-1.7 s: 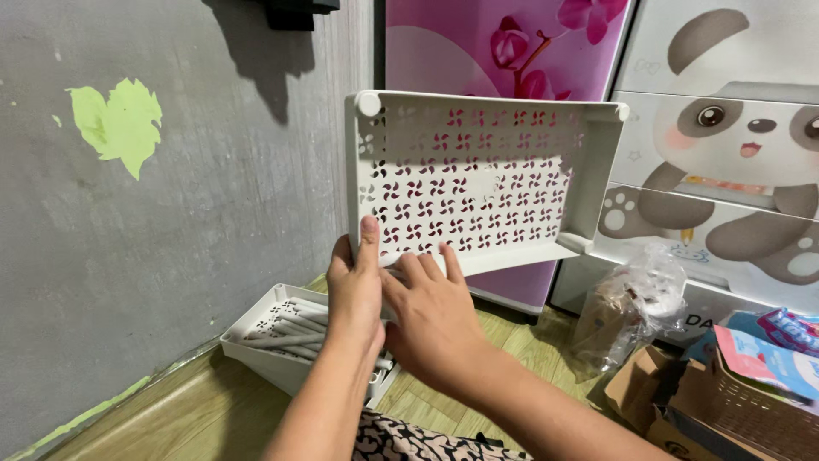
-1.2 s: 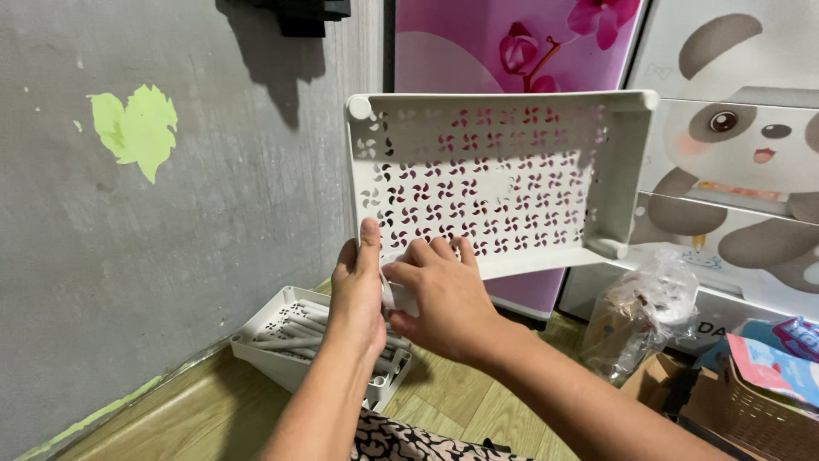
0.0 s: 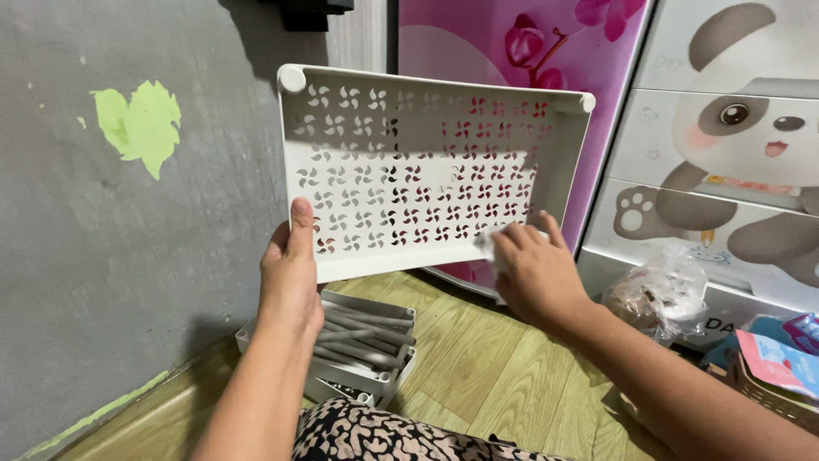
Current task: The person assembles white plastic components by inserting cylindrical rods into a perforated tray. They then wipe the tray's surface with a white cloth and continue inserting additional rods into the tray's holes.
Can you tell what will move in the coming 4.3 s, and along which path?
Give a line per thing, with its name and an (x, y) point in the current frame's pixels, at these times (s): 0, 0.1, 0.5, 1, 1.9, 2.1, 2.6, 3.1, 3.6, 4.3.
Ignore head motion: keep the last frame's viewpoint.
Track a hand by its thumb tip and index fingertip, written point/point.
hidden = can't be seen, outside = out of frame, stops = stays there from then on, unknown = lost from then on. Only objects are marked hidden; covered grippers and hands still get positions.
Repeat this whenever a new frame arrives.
white perforated plastic tray: (433, 172) (437, 175) (465, 182) (446, 168) (460, 176) (488, 180) (464, 176) (481, 181) (494, 196) (464, 179)
white wiping cloth: (491, 251) (493, 252) (412, 274) (462, 244) (484, 245) (394, 276) (507, 250) (444, 293) (406, 267) (516, 309)
left hand: (301, 205)/(316, 214) (305, 206)/(324, 217) (337, 212)/(353, 237) (319, 205)/(341, 225) (330, 209)/(347, 224) (351, 212)/(373, 235) (334, 201)/(350, 229) (356, 201)/(368, 233) (374, 210)/(380, 237) (341, 164)/(352, 187)
right hand: (506, 271)/(494, 239) (505, 279)/(495, 244) (433, 304)/(408, 263) (479, 270)/(464, 246) (497, 285)/(470, 244) (413, 335)/(379, 277) (519, 290)/(501, 228) (462, 306)/(435, 258) (426, 323)/(393, 279) (518, 298)/(508, 282)

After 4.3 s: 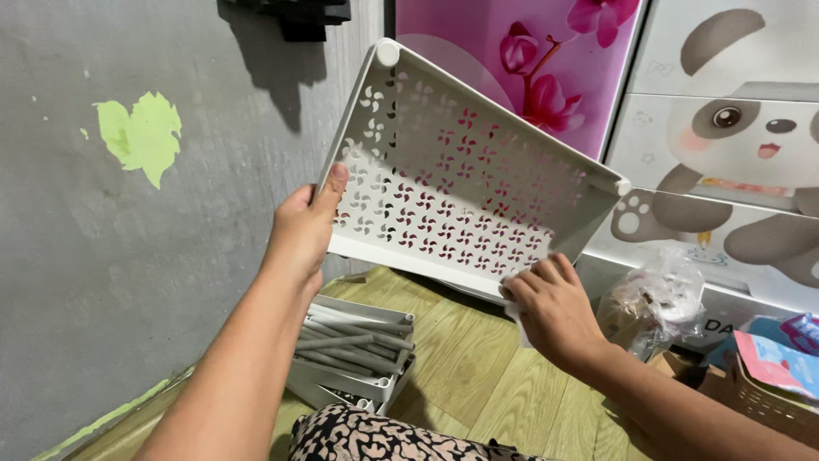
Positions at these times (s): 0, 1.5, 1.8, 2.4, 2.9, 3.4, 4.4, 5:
white perforated plastic tray: (461, 183) (357, 178) (382, 136) (313, 121) (298, 125) (334, 121) (367, 130) (370, 121)
white wiping cloth: (514, 311) (435, 287) (410, 275) (377, 273) (364, 291) (389, 236) (392, 289) (366, 283)
left hand: (340, 170)/(351, 193) (261, 127)/(250, 163) (326, 127)/(260, 104) (350, 199)/(302, 193) (320, 221)/(306, 217) (328, 212)/(322, 205) (335, 209)/(337, 206) (341, 208)/(341, 208)
right hand: (517, 300)/(506, 285) (444, 258)/(442, 268) (421, 258)/(426, 265) (385, 256)/(378, 261) (386, 274)/(376, 275) (393, 233)/(389, 222) (387, 265)/(385, 264) (372, 270)/(370, 268)

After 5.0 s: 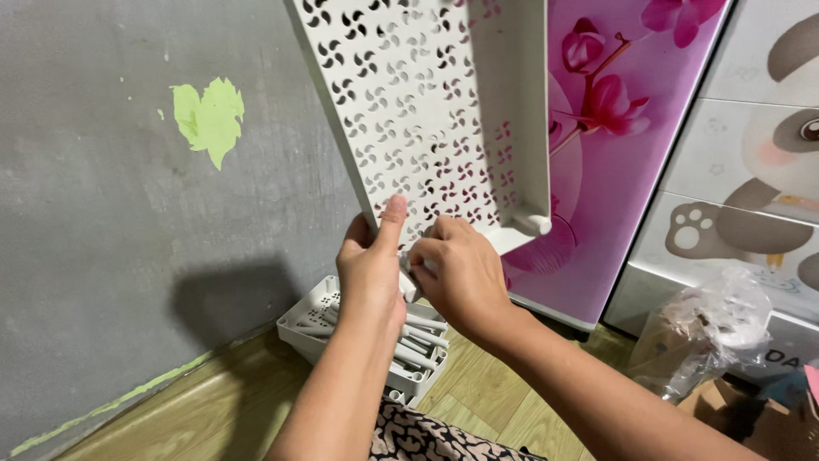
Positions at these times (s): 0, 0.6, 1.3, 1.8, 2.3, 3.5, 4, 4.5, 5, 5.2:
white perforated plastic tray: (433, 115) (428, 121) (445, 118) (419, 121) (398, 124) (438, 146) (432, 138) (428, 141) (463, 135) (446, 139)
white wiping cloth: (412, 279) (435, 294) (472, 251) (498, 221) (484, 227) (435, 277) (458, 266) (513, 243) (505, 254) (510, 248)
left hand: (396, 200)/(393, 201) (394, 198)/(389, 201) (405, 192)/(399, 194) (384, 187)/(384, 194) (371, 190)/(372, 196) (398, 212)/(396, 222) (400, 206)/(399, 216) (397, 203)/(397, 216) (412, 191)/(410, 204) (405, 195)/(404, 210)
right hand: (419, 266)/(417, 264) (423, 276)/(417, 276) (431, 291)/(412, 272) (495, 259)/(478, 228) (489, 269)/(450, 236) (431, 337)/(407, 301) (455, 313)/(428, 283) (520, 286)/(488, 263) (512, 291)/(467, 270) (519, 283)/(478, 264)

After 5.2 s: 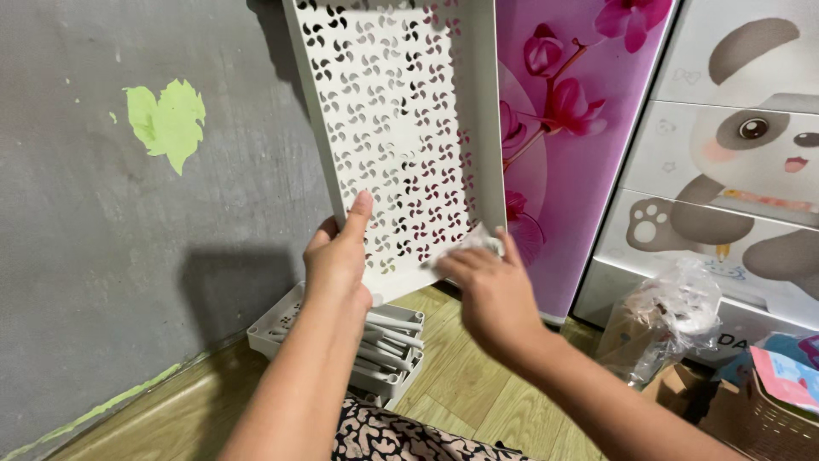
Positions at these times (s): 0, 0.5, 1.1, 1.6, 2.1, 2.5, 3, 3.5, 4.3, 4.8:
white perforated plastic tray: (402, 138) (399, 141) (440, 139) (462, 148) (414, 138) (449, 144) (461, 157) (438, 148) (502, 178) (457, 241)
white wiping cloth: (468, 243) (471, 243) (450, 266) (421, 281) (465, 257) (431, 277) (450, 295) (542, 222) (496, 286) (524, 285)
left hand: (363, 195)/(364, 210) (362, 194)/(365, 203) (380, 195)/(377, 210) (401, 204)/(398, 219) (367, 191)/(368, 205) (387, 191)/(388, 208) (387, 186)/(387, 205) (374, 180)/(370, 196) (434, 203)/(388, 207) (374, 217)/(374, 248)
right hand: (479, 277)/(439, 260) (488, 275)/(444, 256) (461, 284)/(430, 276) (440, 323)/(401, 300) (486, 283)/(453, 267) (458, 309)/(416, 289) (482, 312)/(448, 296) (546, 227)/(543, 201) (494, 263)/(488, 261) (496, 270)/(490, 263)

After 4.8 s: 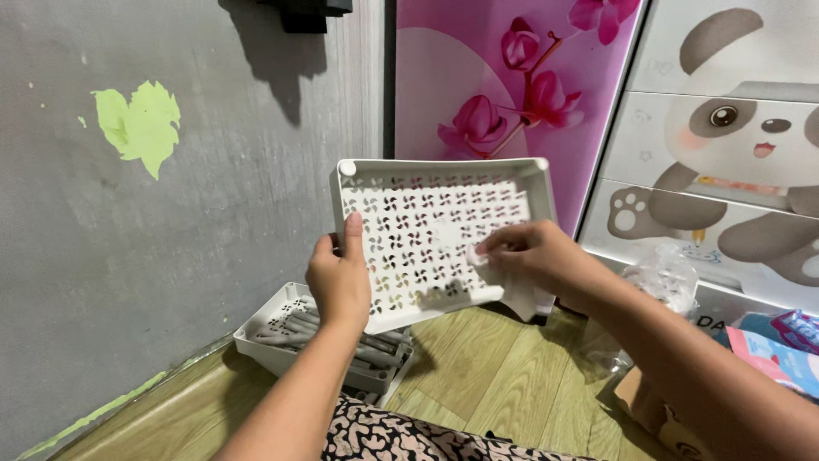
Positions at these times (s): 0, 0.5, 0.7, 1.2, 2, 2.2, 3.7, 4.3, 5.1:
white perforated plastic tray: (443, 238) (500, 215) (496, 199) (484, 189) (457, 185) (457, 199) (466, 219) (464, 218) (470, 222)
white wiping cloth: (509, 279) (410, 284) (421, 275) (473, 275) (527, 260) (442, 276) (545, 240) (510, 235) (562, 228)
left hand: (359, 216)/(360, 247) (385, 194)/(387, 223) (373, 189)/(378, 221) (365, 172)/(366, 203) (345, 175)/(353, 207) (347, 189)/(352, 218) (340, 205)/(364, 245) (339, 201)/(362, 243) (348, 197)/(365, 242)
right hand: (482, 265)/(475, 258) (415, 312)/(407, 305) (429, 301)/(426, 297) (406, 300)/(398, 286) (501, 274)/(459, 254) (465, 283)/(431, 280) (548, 250)/(539, 239) (511, 258)/(503, 247) (571, 239)/(569, 229)

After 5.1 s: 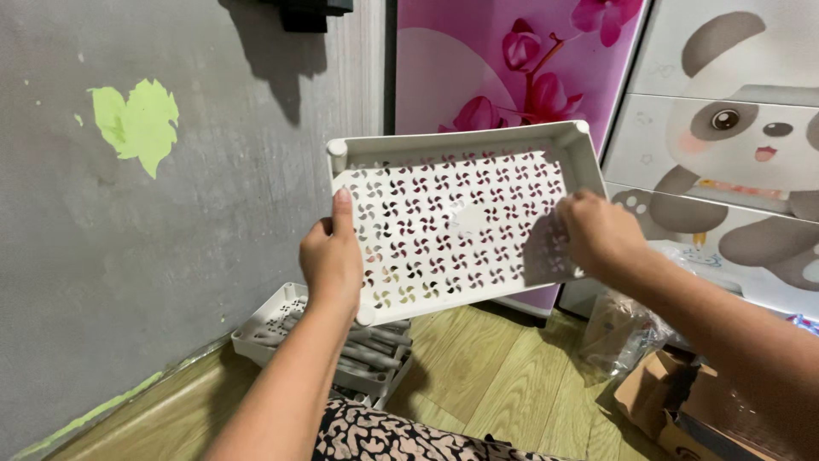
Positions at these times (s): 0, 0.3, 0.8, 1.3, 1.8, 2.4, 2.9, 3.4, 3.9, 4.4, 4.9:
white perforated plastic tray: (468, 218) (505, 239) (489, 231) (485, 232) (514, 245) (514, 239) (538, 245) (508, 239) (518, 225) (510, 213) (516, 205)
white wiping cloth: (561, 224) (515, 186) (553, 174) (448, 240) (412, 235) (474, 198) (432, 205) hidden hidden hidden hidden
left hand: (345, 193)/(363, 238) (373, 203)/(385, 250) (354, 206)/(371, 253) (359, 198)/(370, 245) (386, 199)/(389, 250) (382, 204)/(390, 251) (392, 203)/(398, 257) (378, 197)/(388, 245) (372, 195)/(390, 233) (359, 189)/(382, 223) (355, 181)/(383, 216)
right hand: (570, 235)/(568, 225) (511, 203)/(502, 197) (557, 196)/(551, 186) (452, 263)/(443, 262) (427, 274)/(407, 267) (491, 192)/(482, 187) (441, 209)/(435, 200) (404, 313)/(392, 304) (405, 310)/(391, 302) (395, 292)/(388, 287) (390, 297)/(378, 292)

